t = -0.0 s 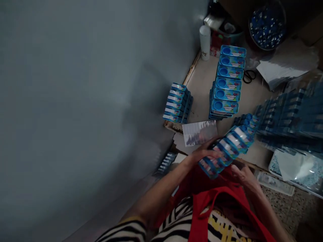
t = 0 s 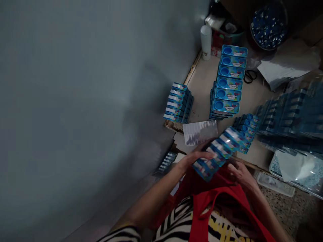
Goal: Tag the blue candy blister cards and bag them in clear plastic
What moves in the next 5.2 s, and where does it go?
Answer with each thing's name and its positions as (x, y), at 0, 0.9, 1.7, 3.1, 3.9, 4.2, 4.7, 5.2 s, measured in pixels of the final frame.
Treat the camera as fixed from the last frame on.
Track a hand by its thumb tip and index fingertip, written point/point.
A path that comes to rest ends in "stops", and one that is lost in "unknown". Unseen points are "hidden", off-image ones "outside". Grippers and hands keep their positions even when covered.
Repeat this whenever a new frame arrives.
holographic sticker sheet: (200, 132) (200, 132) (200, 132) (202, 132) (199, 149) (200, 144) (200, 146) (202, 133)
blue candy blister pack: (219, 154) (166, 93) stops
silver sticker strip: hidden (265, 140) (248, 116) stops
right hand: (227, 163)/(223, 165) (260, 143)/(266, 137) (253, 117)/(258, 117) (260, 122)/(266, 114) (206, 141)/(202, 134) (208, 142)/(205, 140) (206, 144)/(203, 142) (222, 143)/(223, 144)

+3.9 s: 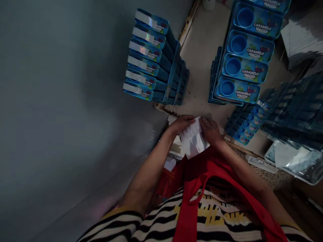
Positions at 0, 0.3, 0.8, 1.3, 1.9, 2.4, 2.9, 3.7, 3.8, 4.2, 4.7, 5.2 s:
holographic sticker sheet: (195, 136) (196, 131) (196, 134) (199, 119) (199, 120) (199, 120) (199, 120) (199, 120) (199, 120) (199, 120) (199, 120) (200, 126)
silver sticker strip: hidden hidden hidden (222, 135) (255, 125) (255, 111) stops
silver sticker strip: hidden hidden hidden hidden (254, 138) (252, 124) (256, 126) (251, 125) (252, 121) (250, 117) stops
left hand: (196, 122)/(197, 123) (195, 123)/(196, 124) (195, 123)/(196, 124) (199, 115)/(200, 114) (248, 120)/(243, 122) (248, 106)/(244, 107) (241, 110)/(237, 109) (247, 120)/(242, 122) (245, 116)/(243, 118) (242, 113)/(241, 114) (233, 118)/(229, 118) (199, 116)/(200, 115)
right hand: (203, 128)/(199, 120) (205, 129)/(203, 126) (203, 131)/(200, 129) (223, 135)/(223, 136) (259, 125)/(255, 128) (259, 112)/(257, 116) (265, 112)/(266, 118) (258, 125)/(263, 125) (258, 122)/(263, 122) (254, 118)/(260, 119) (257, 122)/(265, 122) (213, 131)/(210, 126)

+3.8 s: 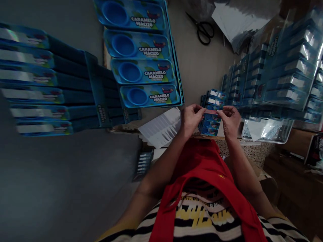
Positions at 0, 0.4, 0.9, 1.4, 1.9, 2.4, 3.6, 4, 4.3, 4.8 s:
holographic sticker sheet: (161, 128) (161, 128) (161, 128) (167, 133) (167, 150) (156, 131) (160, 130) stops
silver sticker strip: hidden hidden hidden hidden hidden (186, 134) (209, 116) stops
silver sticker strip: hidden hidden hidden hidden hidden hidden (214, 128) (214, 135) (207, 131) (206, 124)
left hand: (205, 108)/(204, 111) (203, 106)/(202, 108) (199, 113)/(196, 114) (165, 122)/(167, 121) (162, 133)/(165, 132) (168, 124)/(173, 122) (202, 113)/(195, 114) (209, 135)/(205, 132) (202, 129)/(199, 132) (200, 120)/(198, 123)
right hand: (217, 110)/(223, 108) (215, 107)/(220, 106) (219, 109)/(227, 107) (181, 133)/(177, 129) (174, 137)/(169, 131) (192, 138)/(194, 138) (215, 115)/(222, 120) (215, 120)/(222, 125) (214, 128)/(221, 126) (212, 121)/(220, 122)

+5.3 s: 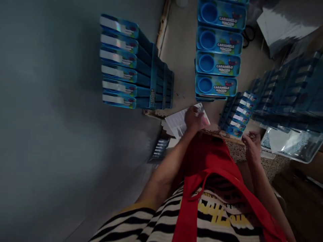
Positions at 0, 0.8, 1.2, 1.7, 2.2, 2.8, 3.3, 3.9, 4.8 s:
holographic sticker sheet: (186, 121) (188, 140) (185, 137) (184, 136) (183, 136) (184, 138) (182, 120) stops
silver sticker strip: hidden hidden hidden hidden hidden hidden (223, 136) (228, 134) (231, 132)
left hand: (204, 114)/(199, 110) (192, 122)/(193, 123) (195, 124)/(196, 126) (196, 123)/(198, 124) (195, 124)/(197, 124) (193, 124)/(194, 124) (202, 118)/(203, 119) (225, 130)/(220, 131) (221, 127)/(215, 126)
right hand: (243, 134)/(249, 133) (200, 131)/(196, 123) (201, 127)/(200, 120) (201, 128)/(201, 120) (201, 127)/(201, 121) (201, 132)/(198, 129) (228, 138)/(229, 138) (234, 136)/(234, 137) (241, 131)/(247, 135)

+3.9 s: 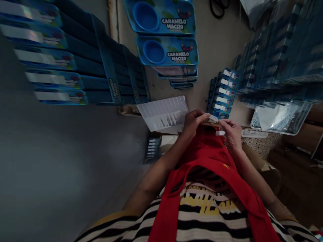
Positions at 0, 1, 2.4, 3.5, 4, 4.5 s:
holographic sticker sheet: (164, 113) (164, 113) (164, 113) (162, 112) (168, 112) (173, 112)
right hand: (219, 119)/(220, 120) (226, 113)/(233, 117) unknown

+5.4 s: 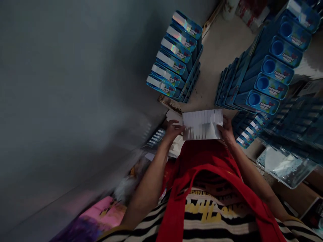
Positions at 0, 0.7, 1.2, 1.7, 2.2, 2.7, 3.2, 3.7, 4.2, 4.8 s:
holographic sticker sheet: (203, 125) (202, 126) (199, 136) (194, 139) (198, 131) (242, 145) (249, 143) (251, 140) (277, 147) (267, 146)
silver sticker strip: hidden hidden hidden hidden hidden hidden hidden hidden (283, 120) (291, 61)
left hand: (186, 127)/(179, 123) (187, 133)/(186, 125) (188, 128)/(186, 130) (189, 129)/(189, 131) (184, 118)/(181, 117) (225, 128)/(224, 130) (241, 122)/(238, 122) (246, 123)/(244, 124) (244, 121)/(235, 114) (290, 45)/(269, 68)
right hand: (217, 125)/(220, 117) (218, 130)/(219, 123) (210, 129)/(207, 123) (207, 129)/(207, 130) (219, 126)/(222, 129) (271, 134)/(271, 136) (239, 123)/(238, 116) (240, 132)/(234, 126) (321, 122)/(301, 126) (315, 56)/(295, 73)

